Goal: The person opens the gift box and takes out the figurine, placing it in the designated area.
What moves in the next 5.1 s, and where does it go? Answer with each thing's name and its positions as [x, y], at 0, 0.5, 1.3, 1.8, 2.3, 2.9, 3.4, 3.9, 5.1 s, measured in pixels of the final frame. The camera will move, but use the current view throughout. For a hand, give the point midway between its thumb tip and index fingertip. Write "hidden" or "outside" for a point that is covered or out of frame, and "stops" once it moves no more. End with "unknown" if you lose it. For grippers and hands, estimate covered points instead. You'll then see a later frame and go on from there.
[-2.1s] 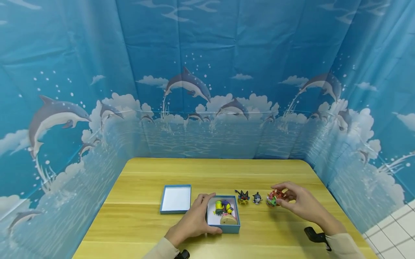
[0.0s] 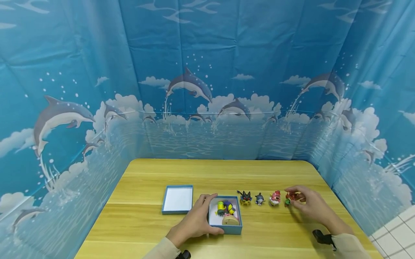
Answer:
right hand: [293, 197] [293, 198] [293, 197] [293, 197] [294, 199] [293, 199] [294, 198] [295, 197] [284, 194]

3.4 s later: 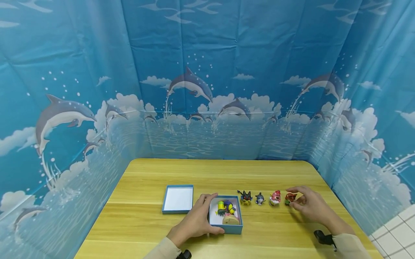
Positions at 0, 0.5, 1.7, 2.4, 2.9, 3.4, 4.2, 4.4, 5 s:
right hand: [294, 198] [295, 196] [284, 193] [270, 199] [261, 202] [253, 207] [239, 210] [238, 211] [234, 213]

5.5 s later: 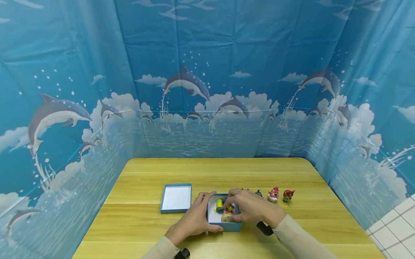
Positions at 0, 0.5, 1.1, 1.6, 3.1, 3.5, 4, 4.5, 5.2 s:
pink bear figurine on round base: [228, 217] [227, 217] [227, 216] [226, 213] [228, 207] [229, 206] [233, 207] [238, 207] [248, 210]
right hand: [232, 215] [232, 218] [231, 219] [229, 212] [232, 207] [235, 207] [240, 209] [242, 209] [252, 213]

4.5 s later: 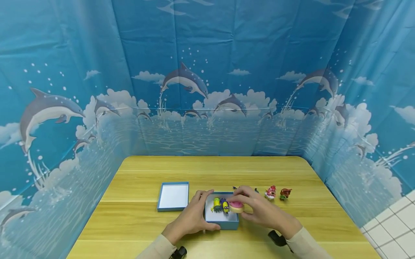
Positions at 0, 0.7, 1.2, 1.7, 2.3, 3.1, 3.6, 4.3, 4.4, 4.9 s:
pink bear figurine on round base: [236, 206] [246, 209] [248, 210] [249, 216] [248, 218] stops
right hand: [240, 207] [249, 212] [250, 214] [251, 221] [250, 222] [251, 222] [250, 221] [248, 214] [248, 213] [246, 209]

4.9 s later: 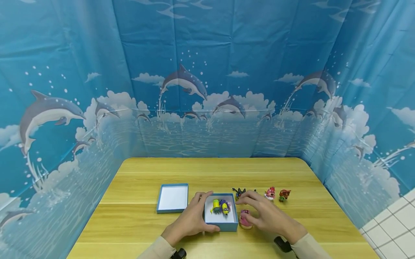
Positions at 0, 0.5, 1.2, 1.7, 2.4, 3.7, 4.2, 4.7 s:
right hand: [245, 209] [241, 209] [234, 208] [231, 209] [228, 210] [228, 213] [227, 209] [228, 209]

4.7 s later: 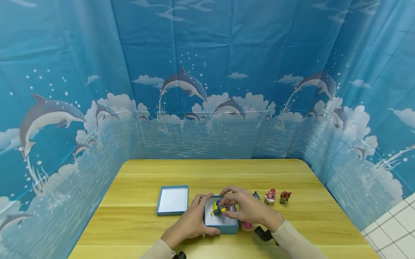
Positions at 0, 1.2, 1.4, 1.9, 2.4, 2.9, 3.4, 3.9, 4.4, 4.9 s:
yellow and purple minion figurine: [222, 207] [226, 205] [228, 205] [232, 204] [239, 204] [245, 205] [253, 204] [257, 204] [259, 204] [261, 208]
right hand: [228, 211] [234, 211] [237, 211] [240, 209] [246, 209] [251, 208] [252, 206] [259, 206] [262, 204] [265, 208]

